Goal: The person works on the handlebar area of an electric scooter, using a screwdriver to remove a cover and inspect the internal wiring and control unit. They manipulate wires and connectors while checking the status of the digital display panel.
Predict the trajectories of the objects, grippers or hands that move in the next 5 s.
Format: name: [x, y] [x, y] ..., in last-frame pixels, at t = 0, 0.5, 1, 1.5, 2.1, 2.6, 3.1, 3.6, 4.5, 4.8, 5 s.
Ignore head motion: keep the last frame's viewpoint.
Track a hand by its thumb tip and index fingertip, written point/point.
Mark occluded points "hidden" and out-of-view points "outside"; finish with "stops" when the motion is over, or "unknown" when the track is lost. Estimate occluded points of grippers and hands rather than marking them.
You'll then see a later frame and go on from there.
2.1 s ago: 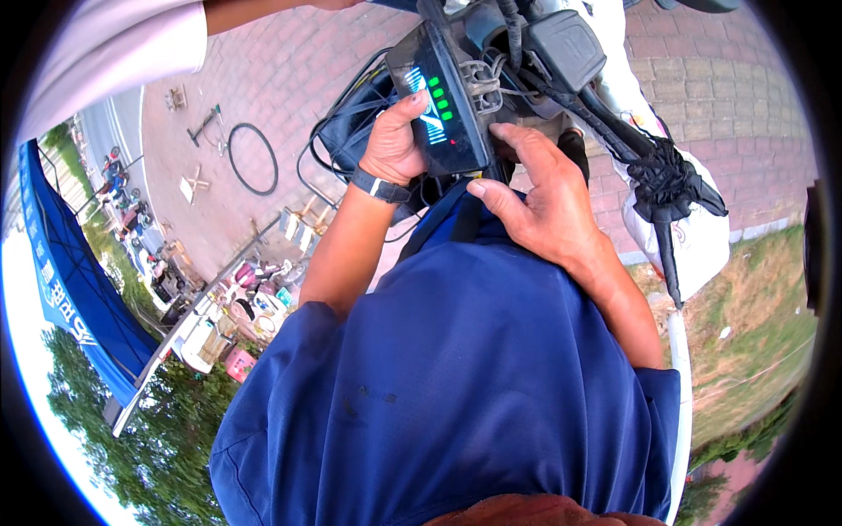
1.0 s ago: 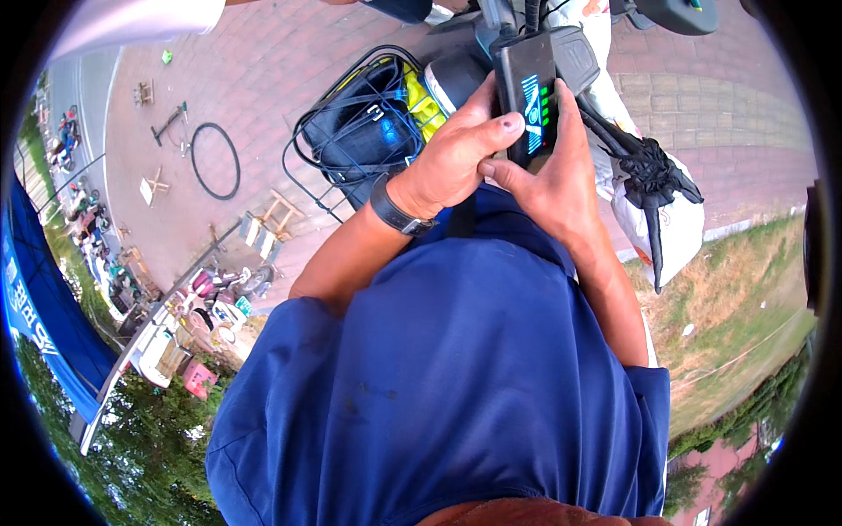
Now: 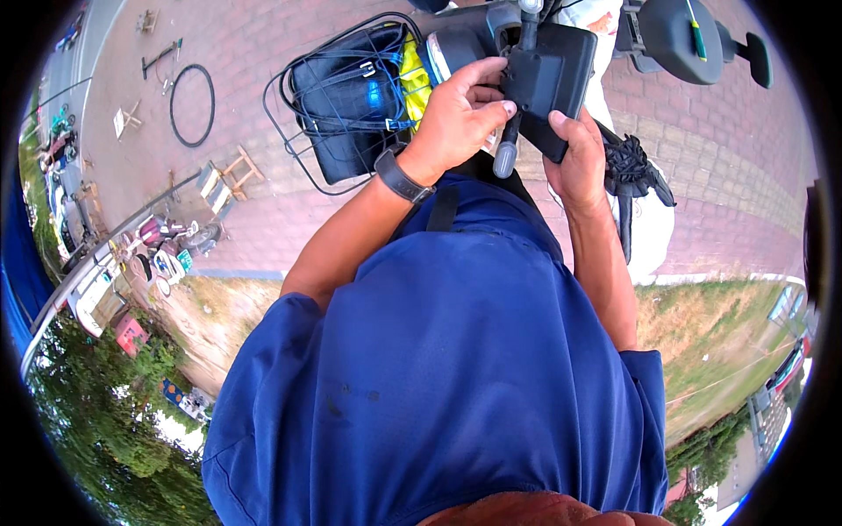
black scooter display panel with turn signals: [550, 87] [562, 89] [556, 105] stops
left hand: [512, 111]/[504, 65] [510, 103]/[508, 65] [494, 109]/[502, 86] [486, 97]/[498, 88] [481, 92]/[496, 85] [470, 86]/[489, 79] [466, 84]/[486, 78] [464, 82]/[483, 77] [466, 81]/[488, 77] [476, 87]/[495, 79] [485, 95]/[501, 85]
right hand: [556, 117]/[542, 82] [570, 119]/[558, 102] [564, 137]/[555, 119] [567, 133]/[546, 116] stops

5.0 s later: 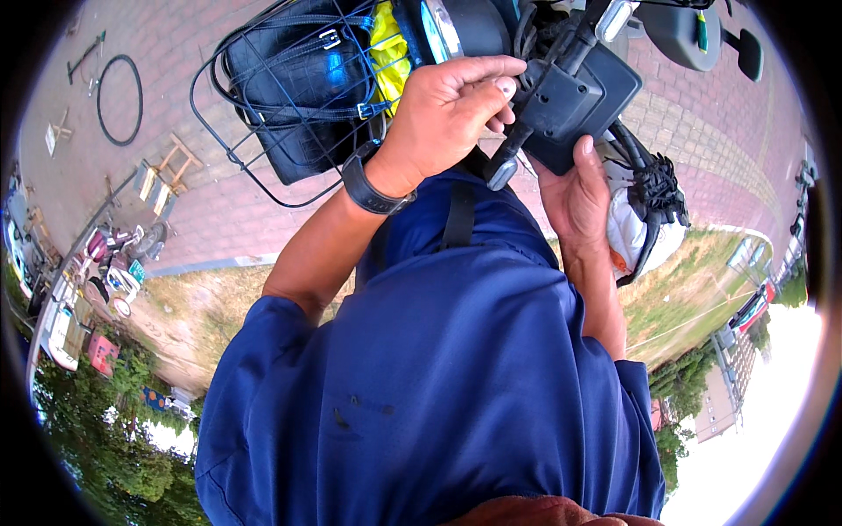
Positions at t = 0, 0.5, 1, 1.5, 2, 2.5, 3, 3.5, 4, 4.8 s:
black scooter display panel with turn signals: [576, 101] [578, 105] [578, 109] [591, 105] [599, 106] [581, 98] [563, 92] [567, 90] [554, 93] [549, 99]
green and yellow screwdriver: [701, 24] [701, 24] [701, 24] [701, 24] [701, 24] [701, 24] [701, 24] [701, 24] [701, 24] [692, 53]
left hand: [505, 86]/[520, 72] [514, 95]/[522, 70] [512, 100]/[520, 66] [527, 96]/[532, 61] [539, 101]/[540, 73] [540, 111]/[533, 58] [550, 121]/[537, 50] [556, 126]/[522, 52] [561, 114]/[534, 52] [565, 114]/[506, 42]
right hand: [591, 137]/[561, 108] [592, 143]/[565, 114] [596, 146]/[570, 120] [605, 146]/[576, 99] [607, 150]/[584, 101] [601, 135]/[565, 94] [573, 137]/[563, 109] [690, 238]/[680, 191] [697, 63]/[707, 65] [698, 73]/[690, 77]

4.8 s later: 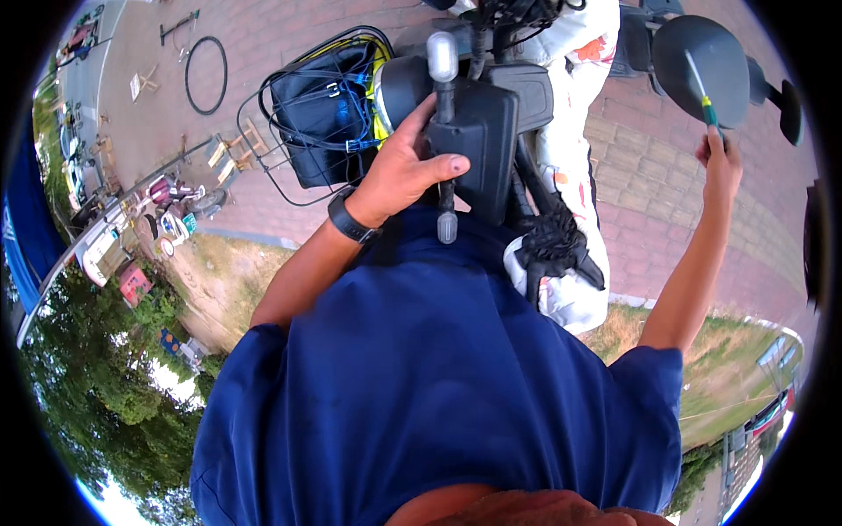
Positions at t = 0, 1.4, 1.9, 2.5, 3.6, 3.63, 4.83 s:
black scooter display panel with turn signals: [471, 147] [504, 147] [508, 146] [511, 144] [507, 143] [506, 144] [513, 135]
green and yellow screwdriver: [707, 104] [435, 209] [422, 168] [433, 149] [381, 146] [394, 143] [391, 121]
left hand: [468, 160]/[450, 97] [489, 170]/[481, 92] [494, 175]/[483, 92] [497, 175]/[488, 93] [499, 168]/[486, 84] [498, 168]/[485, 84] [501, 151]/[479, 81]
right hand: [712, 128]/[706, 134] [448, 235]/[477, 231] [397, 160]/[452, 199] [408, 159]/[468, 154] [355, 167]/[332, 136] [365, 161]/[342, 125] [342, 163]/[325, 143]

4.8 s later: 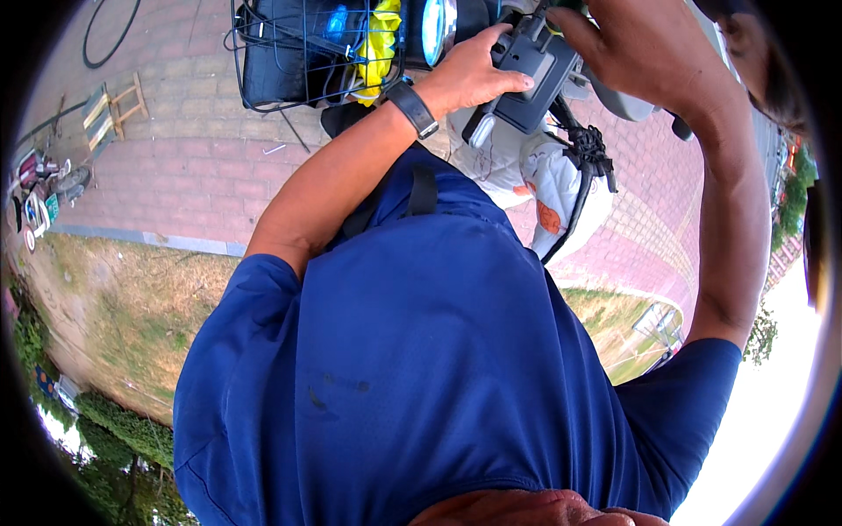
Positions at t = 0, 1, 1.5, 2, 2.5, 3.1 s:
green and yellow screwdriver: [563, 11] [572, 6] [548, 3] outside outside outside
left hand: [526, 84]/[506, 30] [531, 87]/[506, 29] [522, 64]/[515, 32] [515, 53]/[518, 38] [511, 53]/[515, 40] [518, 53]/[518, 42]
right hand: [569, 10]/outside [580, 8]/outside outside outside [535, 8]/outside [572, 17]/outside

